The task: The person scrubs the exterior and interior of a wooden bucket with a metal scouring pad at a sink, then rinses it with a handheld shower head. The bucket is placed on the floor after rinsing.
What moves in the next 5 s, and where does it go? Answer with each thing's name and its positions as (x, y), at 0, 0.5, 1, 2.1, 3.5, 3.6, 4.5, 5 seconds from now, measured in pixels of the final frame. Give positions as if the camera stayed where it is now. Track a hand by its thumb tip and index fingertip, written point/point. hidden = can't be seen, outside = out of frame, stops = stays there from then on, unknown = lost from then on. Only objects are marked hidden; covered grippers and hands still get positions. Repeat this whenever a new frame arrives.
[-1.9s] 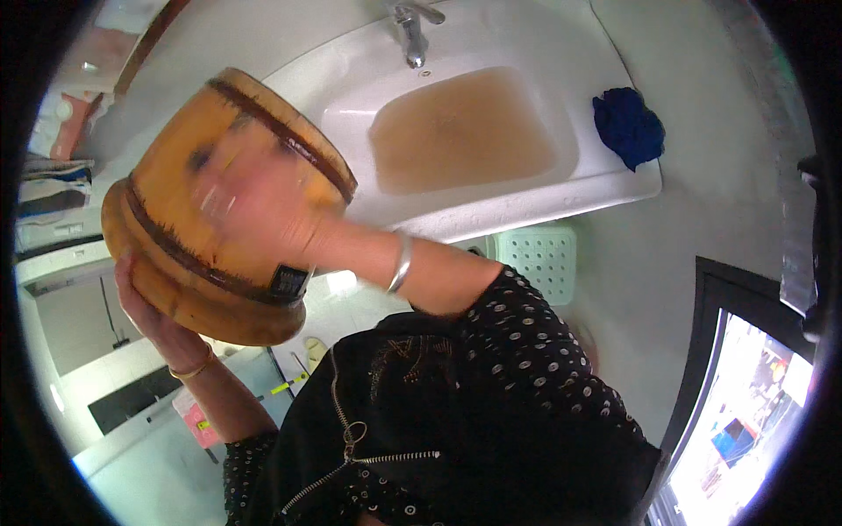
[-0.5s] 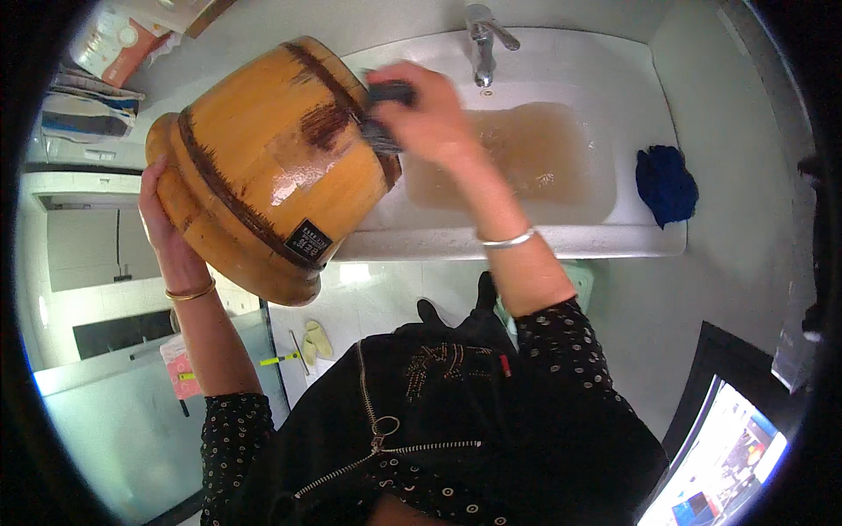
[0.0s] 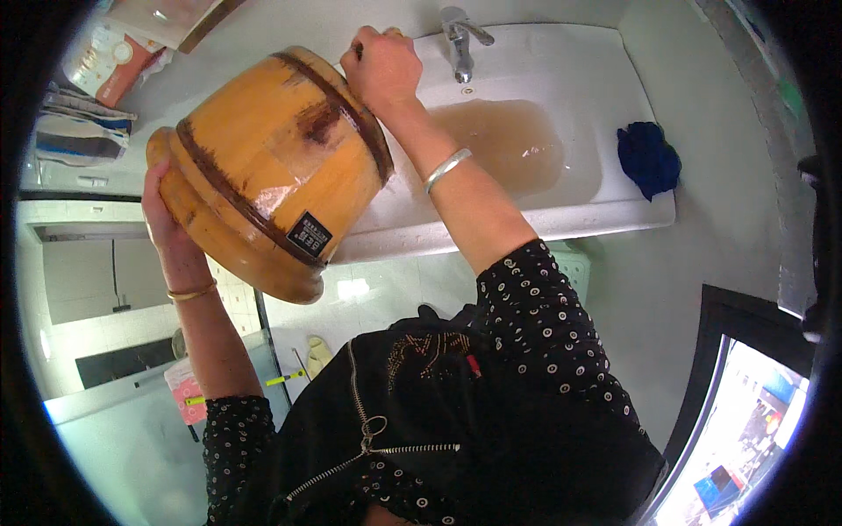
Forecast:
wooden bucket: (267, 171) (265, 172) (270, 175) (257, 176) (254, 187) (251, 185) (237, 228) (308, 199)
metal scouring pad: (358, 55) (343, 101) (319, 76) (187, 146) (384, 101) (348, 102) (198, 136) hidden
left hand: (161, 162)/(182, 141) (162, 157)/(182, 139) (164, 144)/(184, 130) (160, 171)/(182, 142) (199, 220)/(184, 185) (201, 220)/(184, 184) (276, 205)/(228, 163) (257, 196)/(254, 186)
right hand: (330, 54)/(340, 50) (358, 112)/(361, 107) (299, 94)/(305, 86) (198, 133)/(191, 119) (385, 107)/(379, 91) (339, 108)/(333, 89) (210, 179)/(198, 128) (234, 167)/(230, 121)

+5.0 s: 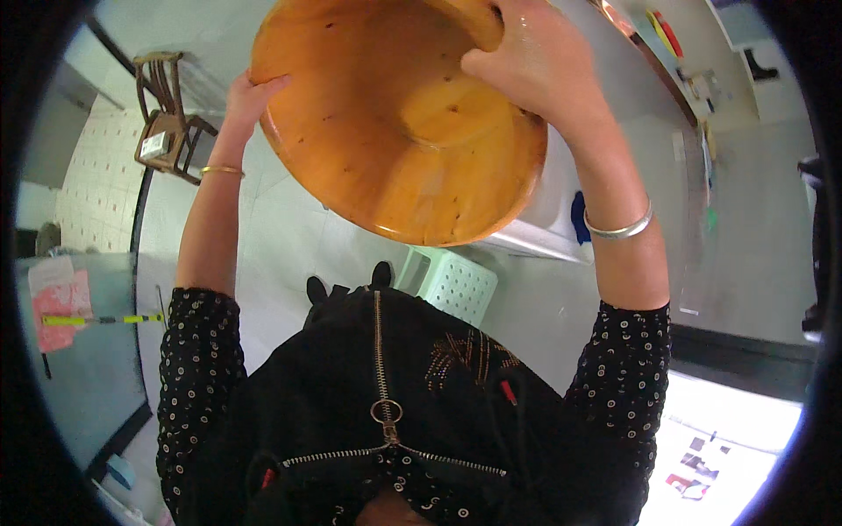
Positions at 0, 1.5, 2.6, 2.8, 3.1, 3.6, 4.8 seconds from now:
wooden bucket: (399, 112) (489, 92) (514, 78) (507, 77) (502, 85) (510, 79) (505, 64)
metal scouring pad: hidden (450, 128) (345, 111) (368, 106) (398, 100) (301, 139) (430, 68)
left hand: (286, 77)/(279, 67) (457, 53)/(505, 4) (491, 62)/(525, 12) (487, 64)/(519, 11) (488, 61)/(519, 10) (487, 65)/(526, 13) (477, 73)/(507, 16)
right hand: (481, 49)/(500, 19) (449, 112)/(455, 107) (351, 113)/(343, 95) (348, 121)/(330, 98) (394, 113)/(387, 95) (332, 136)/(326, 128) (438, 72)/(424, 50)

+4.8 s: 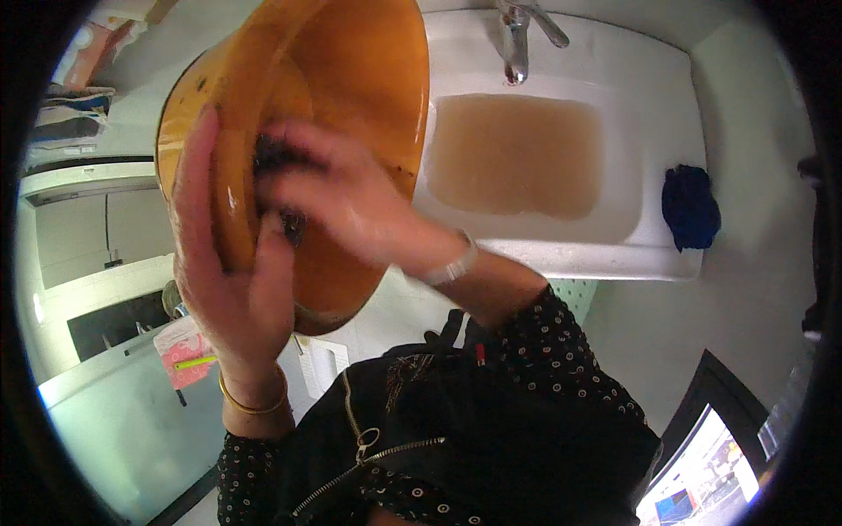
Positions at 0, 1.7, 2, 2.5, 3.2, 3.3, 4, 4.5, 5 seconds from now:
wooden bucket: (300, 151) (323, 162) (327, 159) (329, 159) (314, 154) (308, 166) (288, 192) (289, 194) (268, 203)
metal scouring pad: (280, 178) (494, 126) (340, 29) (339, 176) (291, 203) (318, 147) (436, 147) (237, 258) (176, 144)
left hand: (255, 224)/(205, 127) (256, 226)/(184, 139) (248, 211)/(182, 139) (232, 209)/(176, 144) (246, 219)/(164, 164) (237, 216)/(160, 164) (219, 277)/(149, 215) (225, 279)/(140, 229) (198, 314)/(125, 261)
right hand: (286, 181)/(268, 155) (488, 136)/(494, 127) (327, 50)/(348, 27) (326, 179)/(318, 166) (281, 218)/(277, 195) (318, 178)/(315, 158) (436, 144)/(431, 136) (286, 261)/(272, 246) (260, 234)/(247, 215)

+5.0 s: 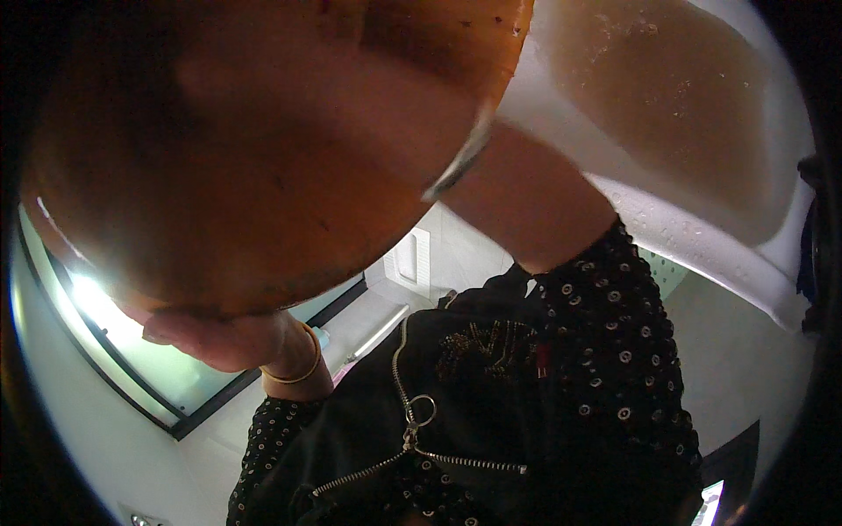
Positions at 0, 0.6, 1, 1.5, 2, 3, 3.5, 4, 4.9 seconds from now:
wooden bucket: (263, 138) (217, 219) (276, 154) (349, 4) (383, 7) (380, 35) (377, 32) (386, 28) (321, 60)
metal scouring pad: (164, 85) (130, 198) (487, 152) hidden outside (347, 136) outside (360, 121) (710, 179)
left hand: (164, 333)/(105, 268) (178, 351)/(121, 285) (179, 336)/(135, 260) (198, 352)/(204, 152) (326, 220)/(204, 175) (320, 240)/(194, 193) (322, 242)/(192, 203) (310, 232)/(180, 174) (334, 200)/(207, 148)
right hand: (289, 157)/(274, 134) (322, 199)/(305, 162) (467, 138)/(476, 108) (250, 241)/(185, 239) outside (333, 92)/(334, 75) outside (379, 74)/(385, 56) (466, 124)/(466, 79)

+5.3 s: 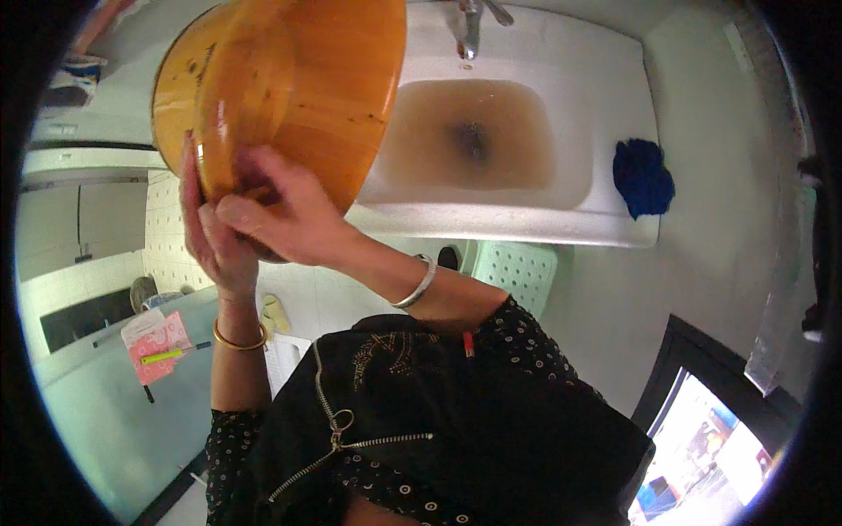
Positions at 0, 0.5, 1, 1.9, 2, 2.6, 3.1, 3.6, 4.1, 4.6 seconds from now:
wooden bucket: (283, 105) (263, 118) (156, 209) (177, 433) (193, 424) (294, 372) (289, 364) (283, 361) (288, 359) (295, 360)
left hand: (200, 202)/(191, 147) (213, 217)/(205, 161) (293, 225)/(227, 185) (225, 419)/(192, 421) (242, 417)/(214, 416) (464, 430)/(468, 429) (475, 411)/(479, 410) (453, 409)/(459, 407) (454, 401)/(459, 398) (431, 425)/(438, 420)
right hand: (219, 213)/(223, 166) (207, 203)/(220, 164) (227, 96)/(255, 65) (152, 381)/(147, 352) (176, 366)/(173, 350) (291, 362)/(289, 358) (287, 350)/(286, 347) (283, 346)/(282, 343) (287, 346)/(288, 328) (298, 343)/(297, 342)

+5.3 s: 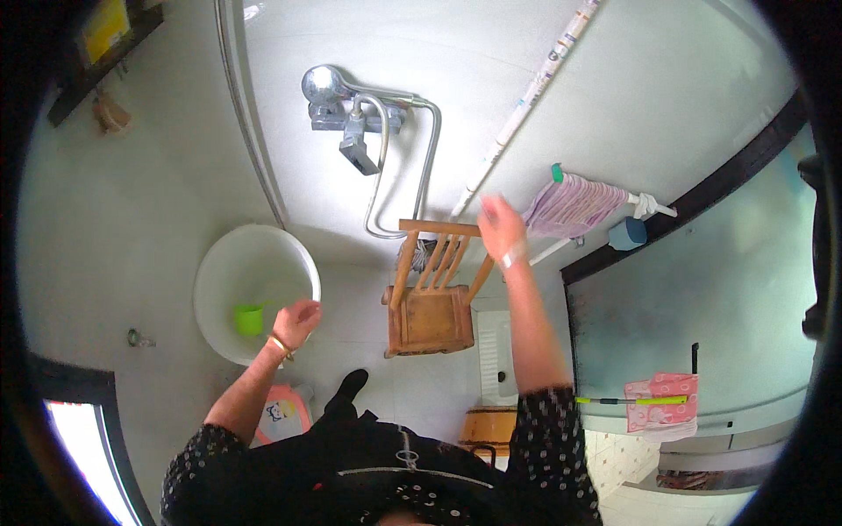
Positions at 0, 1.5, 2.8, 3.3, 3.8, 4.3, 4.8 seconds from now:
wooden bucket: (489, 430) (489, 430) (489, 430) (489, 430) (497, 432) (504, 429) (516, 394)
chrome handheld shower head: (329, 85) (676, 507) (585, 435) (574, 453) (532, 462) (516, 473) (533, 454)
chrome shower faucet lever: (358, 156) (352, 153) (303, 111) (508, 274) hidden hidden hidden
left hand: (318, 316)/(317, 307) (312, 130)/(318, 128) (299, 104)/(296, 118) (493, 366)/(490, 361) (512, 407)/(503, 399) (526, 404)/(514, 400) (533, 366)/(525, 357)
right hand: (483, 219)/(484, 204) (656, 501)/(651, 506) (552, 434)/(550, 441) (548, 446)/(544, 452) (518, 446)/(516, 451) (507, 454)/(503, 459) (517, 440)/(514, 445)

